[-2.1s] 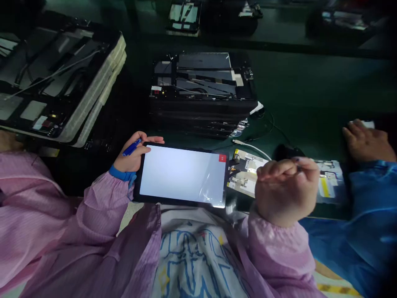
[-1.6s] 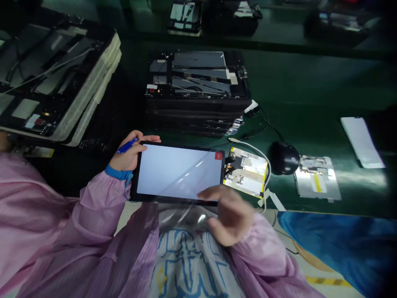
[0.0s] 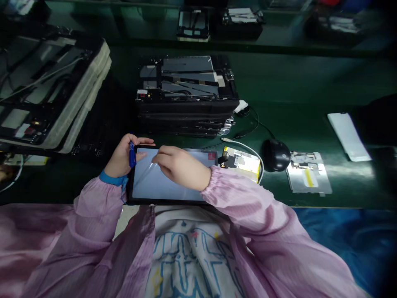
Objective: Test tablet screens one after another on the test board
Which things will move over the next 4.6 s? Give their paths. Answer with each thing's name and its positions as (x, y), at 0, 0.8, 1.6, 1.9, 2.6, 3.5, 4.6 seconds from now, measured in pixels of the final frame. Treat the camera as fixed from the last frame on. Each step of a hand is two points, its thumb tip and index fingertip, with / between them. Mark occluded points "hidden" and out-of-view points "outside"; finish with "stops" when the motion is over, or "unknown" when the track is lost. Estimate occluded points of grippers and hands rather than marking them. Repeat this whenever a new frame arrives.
blue pen: (132, 155) (130, 151) (121, 150) (113, 147) (117, 147) (119, 148) (122, 144)
clear protective film: (163, 171) (244, 160) hidden hidden hidden hidden hidden
white USB cable: (259, 156) (259, 156) (259, 156) (259, 156) (259, 156) (259, 156) (260, 165)
left hand: (150, 153)/(137, 145) (147, 150)/(137, 145) (136, 141)/(135, 144) (129, 136)/(134, 142) (133, 138)/(136, 143) (132, 139)/(135, 144) (143, 137)/(139, 134)
right hand: (161, 162)/(152, 164) (293, 129)/(299, 133) (170, 190)/(166, 167) (187, 193)/(178, 189) (179, 204)/(171, 188) (180, 205)/(176, 197) (244, 158)/(243, 158)

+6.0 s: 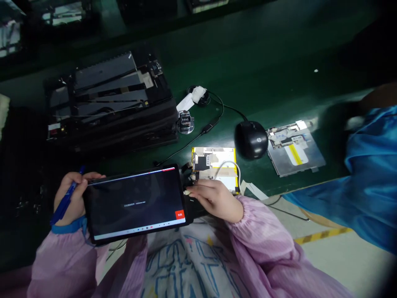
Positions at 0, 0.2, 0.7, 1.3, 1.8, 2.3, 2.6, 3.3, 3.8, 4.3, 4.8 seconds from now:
blue pen: (66, 200) (67, 200) (67, 203) (74, 202) (73, 201) (70, 203) (71, 201) (71, 200) (72, 197) (72, 199) (75, 201)
white USB cable: (228, 163) (229, 162) (226, 164) (224, 167) (228, 163) (229, 155) (230, 150) stops
left hand: (93, 179)/(80, 181) (93, 178)/(81, 181) (92, 185)/(83, 184) (97, 186)/(84, 185) (96, 185)/(82, 184) (95, 185)/(81, 186) (95, 185)/(81, 185) (98, 182)/(82, 182) (96, 191)/(89, 180) (100, 182)/(84, 183) (98, 186)/(84, 186)
right hand: (192, 192)/(185, 191) (191, 193)/(185, 192) (185, 201)/(181, 197) (187, 207)/(182, 205) (194, 194)/(190, 186) (173, 162)/(163, 164) (178, 158)/(174, 160) (197, 200)/(199, 193) (188, 189)/(191, 186) (190, 192)/(195, 190) (184, 196)/(190, 195)

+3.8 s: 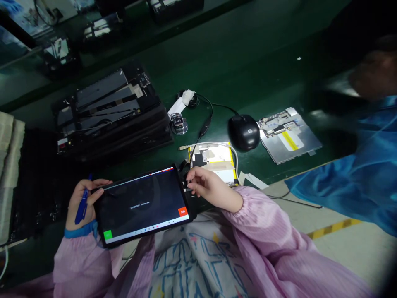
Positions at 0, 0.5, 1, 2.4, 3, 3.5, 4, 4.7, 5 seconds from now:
black tablet screen: (141, 205) (142, 207) (142, 209) (137, 216) (136, 214) (135, 223) (134, 220) (133, 221) (126, 216)
blue pen: (83, 204) (83, 205) (86, 207) (89, 211) (82, 212) (77, 215) (80, 213) (75, 217) (55, 227)
left hand: (104, 196)/(97, 187) (106, 188)/(92, 190) (105, 192)/(93, 193) (105, 197)/(92, 198) (100, 197)/(89, 198) (91, 202)/(90, 202) (95, 199)/(92, 201) (92, 201)/(89, 202) (77, 205)/(79, 205)
right hand: (187, 185)/(189, 183) (189, 189)/(193, 187) (184, 193)/(190, 192) (183, 201)/(180, 198) (190, 156)/(192, 145) (118, 277)/(98, 262) (168, 235)/(157, 230) (170, 227)/(162, 200) (184, 184)/(178, 169)

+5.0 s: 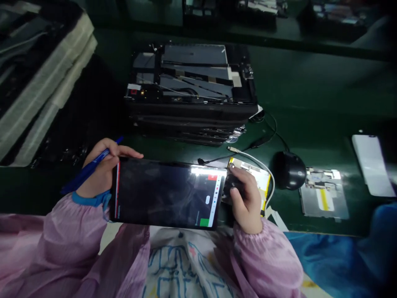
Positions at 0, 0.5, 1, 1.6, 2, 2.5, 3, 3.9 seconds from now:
blue pen: (90, 168) (95, 162) (100, 160) (102, 161) (101, 161) (104, 160) (104, 158) (101, 158)
left hand: (122, 156)/(119, 156) (124, 152)/(121, 151) (129, 152)/(124, 152) (131, 152)/(126, 151) (132, 152)/(127, 151) (132, 151)/(128, 150) stops
right hand: (231, 188)/(231, 171) (230, 183)/(230, 168) (232, 185)/(231, 171) (233, 187)/(232, 173) (232, 191)/(237, 171) (210, 218)/(235, 182) (228, 206)/(265, 175) (237, 186)/(233, 175)

